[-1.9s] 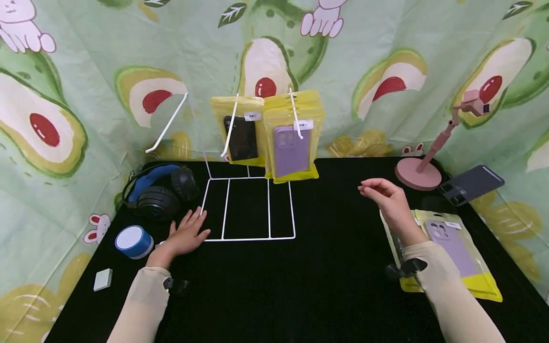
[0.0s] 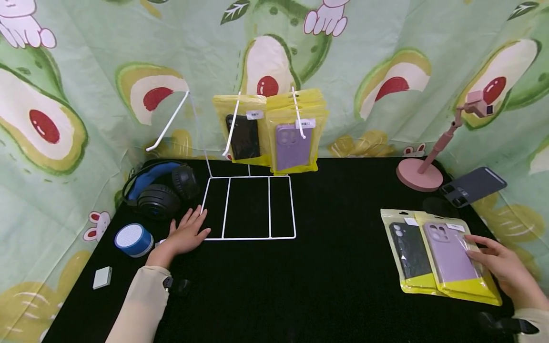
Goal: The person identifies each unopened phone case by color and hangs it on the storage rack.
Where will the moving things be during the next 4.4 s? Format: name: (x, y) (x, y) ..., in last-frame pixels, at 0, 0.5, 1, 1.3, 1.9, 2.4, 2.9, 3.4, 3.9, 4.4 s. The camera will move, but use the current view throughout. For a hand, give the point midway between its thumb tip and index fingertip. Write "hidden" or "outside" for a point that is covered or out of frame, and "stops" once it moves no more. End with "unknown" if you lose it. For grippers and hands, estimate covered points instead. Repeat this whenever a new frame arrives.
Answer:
purple phone case in yellow pouch: (450, 251) (442, 246) (396, 216) (358, 195) (312, 178) (309, 184) (298, 161) (296, 148) stops

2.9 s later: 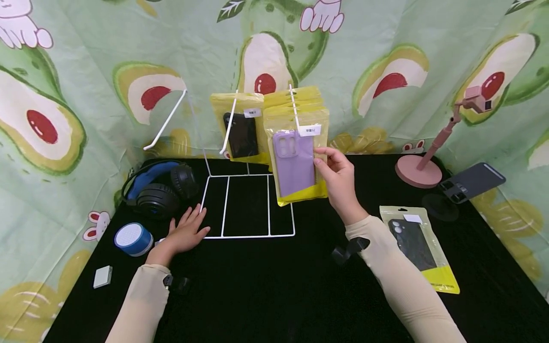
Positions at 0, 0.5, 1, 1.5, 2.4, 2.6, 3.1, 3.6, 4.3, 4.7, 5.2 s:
purple phone case in yellow pouch: (296, 159) (293, 146) stops
black phone case in yellow pouch: (416, 247) (416, 247) (416, 247) (416, 247) (410, 248) (410, 248) (407, 248) (401, 246) (374, 232) (295, 234) (236, 199)
right hand: (314, 155) (318, 167) (373, 195) (418, 222) (422, 234) (421, 235) (423, 234) (415, 237) (389, 224) (320, 231) (262, 203)

